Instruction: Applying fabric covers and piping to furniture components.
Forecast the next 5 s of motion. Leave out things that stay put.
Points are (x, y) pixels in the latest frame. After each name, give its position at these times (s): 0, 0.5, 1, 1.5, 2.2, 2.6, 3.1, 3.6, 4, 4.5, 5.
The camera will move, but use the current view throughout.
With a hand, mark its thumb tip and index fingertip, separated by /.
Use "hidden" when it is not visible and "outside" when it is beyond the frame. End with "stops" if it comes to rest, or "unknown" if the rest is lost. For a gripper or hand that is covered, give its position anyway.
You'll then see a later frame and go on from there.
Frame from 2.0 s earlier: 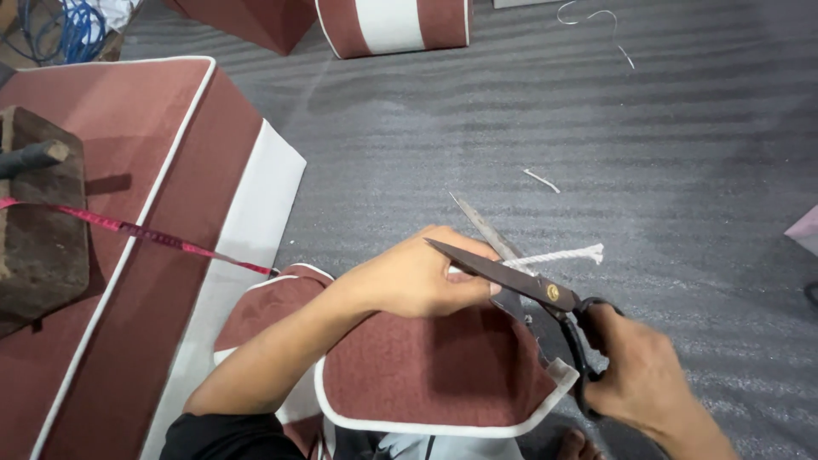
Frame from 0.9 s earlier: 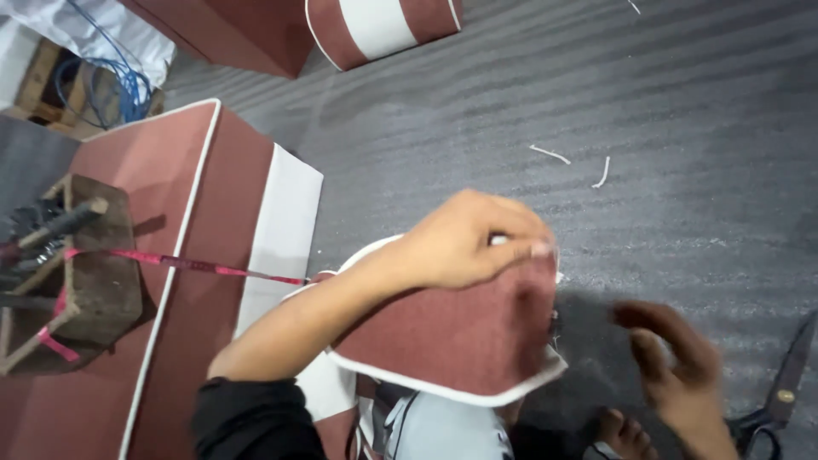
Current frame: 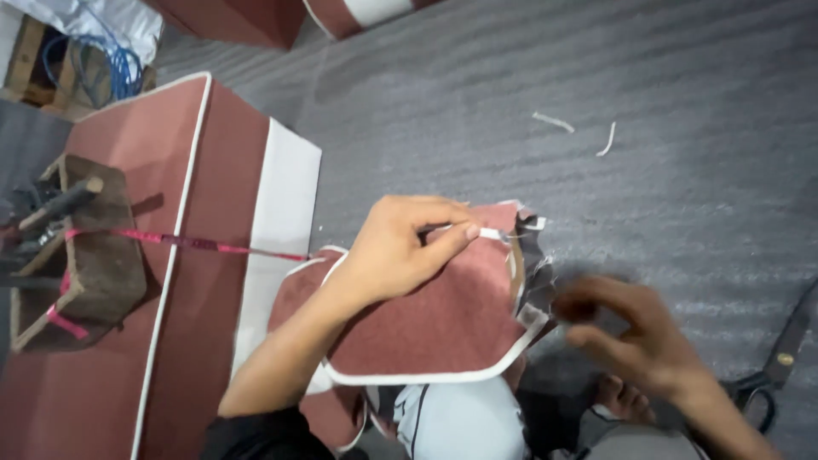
rust-red upholstered armrest with white stripe and piping: (428, 313) (431, 246) (428, 213) (421, 200) (411, 191) (410, 190) (413, 193) stops
left hand: (471, 231)/(476, 222) (547, 312)/(549, 281) (543, 256)/(549, 237) (531, 245)/(530, 238) (510, 237)/(514, 227) (518, 257)/(525, 242) (518, 242)/(518, 228) (516, 251)/(520, 232) (538, 254)/(547, 235) (508, 264)/(528, 249) (542, 278)/(537, 237)
right hand: (571, 320)/(569, 312) (553, 328)/(553, 308) (561, 266)/(558, 247) (547, 263)/(539, 244) (538, 260)/(543, 250) (543, 263)/(541, 242) (552, 237)/(544, 240) (541, 253)/(537, 248) (561, 234)/(550, 252) (561, 234)/(547, 257) (556, 236)/(561, 269)

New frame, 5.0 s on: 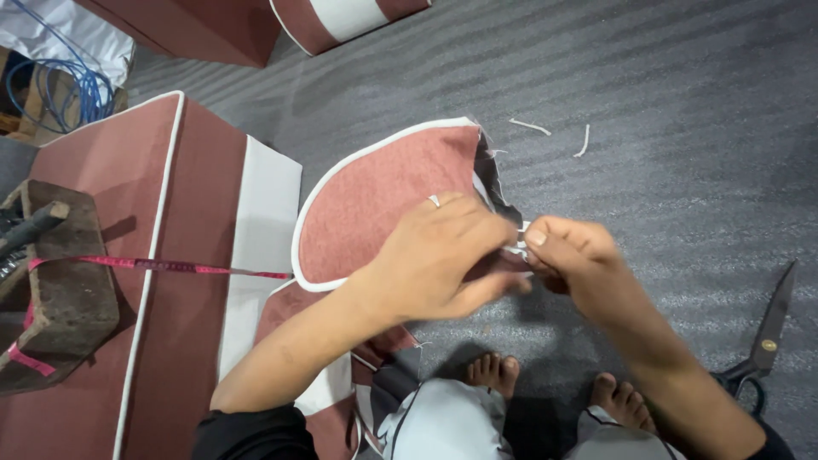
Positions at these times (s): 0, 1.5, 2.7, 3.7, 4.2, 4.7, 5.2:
rust-red upholstered armrest with white stripe and piping: (390, 204) (384, 201) (385, 195) (379, 200) (387, 193) (394, 188) (380, 173)
left hand: (520, 276)/(513, 235) (473, 267)/(448, 260) (460, 276)/(454, 257) (442, 278)/(418, 277) (455, 262)/(421, 275) (447, 258)/(428, 264) (425, 254)/(425, 231)
right hand: (533, 234)/(540, 266) (527, 268)/(548, 304) (464, 288)/(466, 259) (497, 292)/(511, 311) (489, 299)/(500, 314) (512, 258)/(510, 297) (580, 264)/(580, 261)

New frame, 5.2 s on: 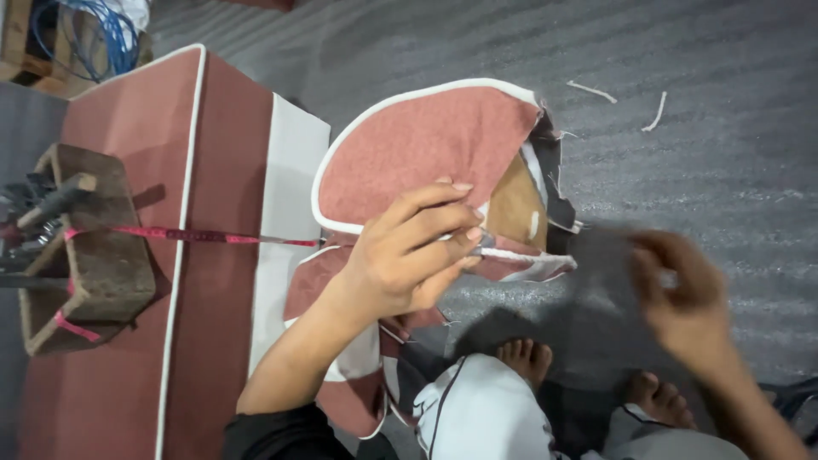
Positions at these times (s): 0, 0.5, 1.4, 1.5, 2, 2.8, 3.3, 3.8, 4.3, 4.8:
large black-handled tailor's scissors: (795, 399) outside (585, 271) (568, 265) (523, 271) (705, 396) stops
rust-red upholstered armrest with white stripe and piping: (424, 164) (415, 150) (414, 160) (416, 163) (416, 181) (441, 197) (474, 191) (485, 190) (488, 218) (490, 219)
left hand: (471, 259)/(474, 237) (471, 227)/(471, 202) (483, 221)/(485, 197) (486, 229)/(489, 207) (473, 259)/(493, 235) (556, 318)/(560, 264) (574, 273)/(597, 237) (447, 232)/(464, 176) (371, 284)/(360, 269) (383, 322)/(356, 302)
right hand: (641, 266)/(641, 260) (766, 411)/outside (561, 319)/(601, 270) (550, 315)/(588, 259) (510, 314)/(536, 242) unknown

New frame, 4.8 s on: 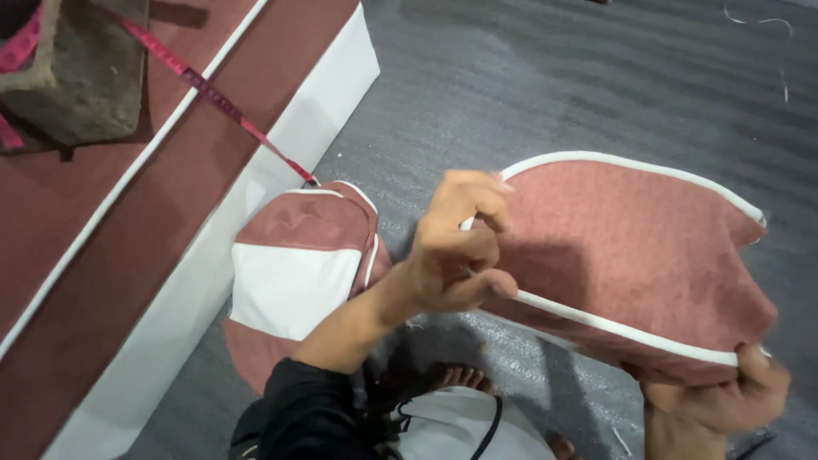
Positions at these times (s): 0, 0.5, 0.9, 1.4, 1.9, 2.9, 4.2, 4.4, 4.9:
rust-red upholstered armrest with white stripe and piping: (616, 259) (603, 259) (600, 253) (581, 237) (593, 239) (575, 259) (642, 228) (640, 224) (610, 205)
left hand: (529, 314)/(469, 275) (467, 250)/(441, 244) (501, 300)/(472, 278) (460, 239)/(442, 234) (486, 262)/(470, 165) (478, 243)/(491, 186) (605, 277)/(588, 245) (602, 264)/(572, 238) (585, 358)/(580, 309)
right hand: (749, 351)/(702, 299) (733, 356)/(690, 328) (742, 351)/(694, 328) (733, 324)/(692, 309) (716, 305)/(688, 257) (657, 281)/(628, 295) (660, 381)/(646, 352) (621, 384)/(610, 355) (585, 355)/(596, 333)

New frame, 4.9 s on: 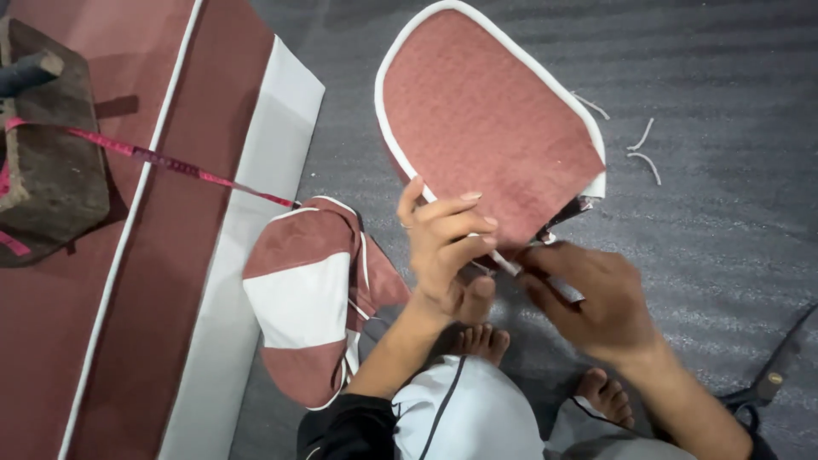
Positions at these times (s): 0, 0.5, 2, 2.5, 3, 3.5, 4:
left hand: (490, 276)/(487, 235) (523, 270)/(494, 267) (475, 261)/(467, 261) (507, 267)/(480, 261) (497, 267)/(482, 264) (474, 273)/(471, 259) (491, 278)/(477, 265)
right hand: (528, 277)/(527, 253) (517, 265)/(517, 258) (499, 259)/(504, 251) (505, 270)/(517, 263) (503, 255)/(512, 252) (497, 263)/(504, 257) (508, 259)/(509, 256)

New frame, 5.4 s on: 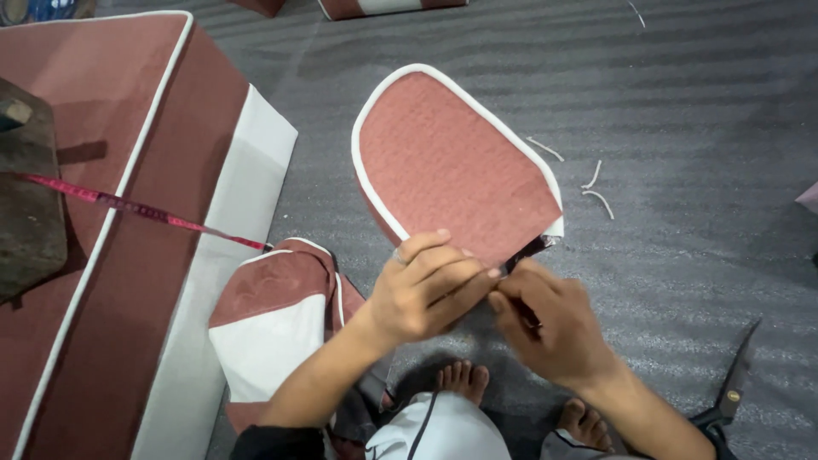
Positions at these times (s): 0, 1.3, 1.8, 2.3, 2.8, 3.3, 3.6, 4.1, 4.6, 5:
rust-red upholstered armrest with white stripe and piping: (454, 172) (450, 173) (448, 173) (457, 165) (453, 146) (463, 152) (460, 149) (457, 145) (471, 114) (481, 103)
left hand: (479, 287)/(494, 272) (470, 303)/(470, 292) (444, 278)/(452, 281) (457, 272)/(461, 262) (494, 251)/(492, 233) (499, 248)/(503, 229) (498, 249)/(508, 239) (480, 256)/(485, 239) (496, 203)/(503, 192) (521, 183)/(524, 157)
right hand: (492, 301)/(502, 301) (478, 321)/(504, 342) (488, 344)/(521, 361) (541, 299)/(544, 312) (500, 250)/(509, 176) (539, 259)/(525, 245) (545, 265)/(535, 260) (556, 275)/(537, 279) (616, 321)/(636, 306) (632, 387)/(658, 369)

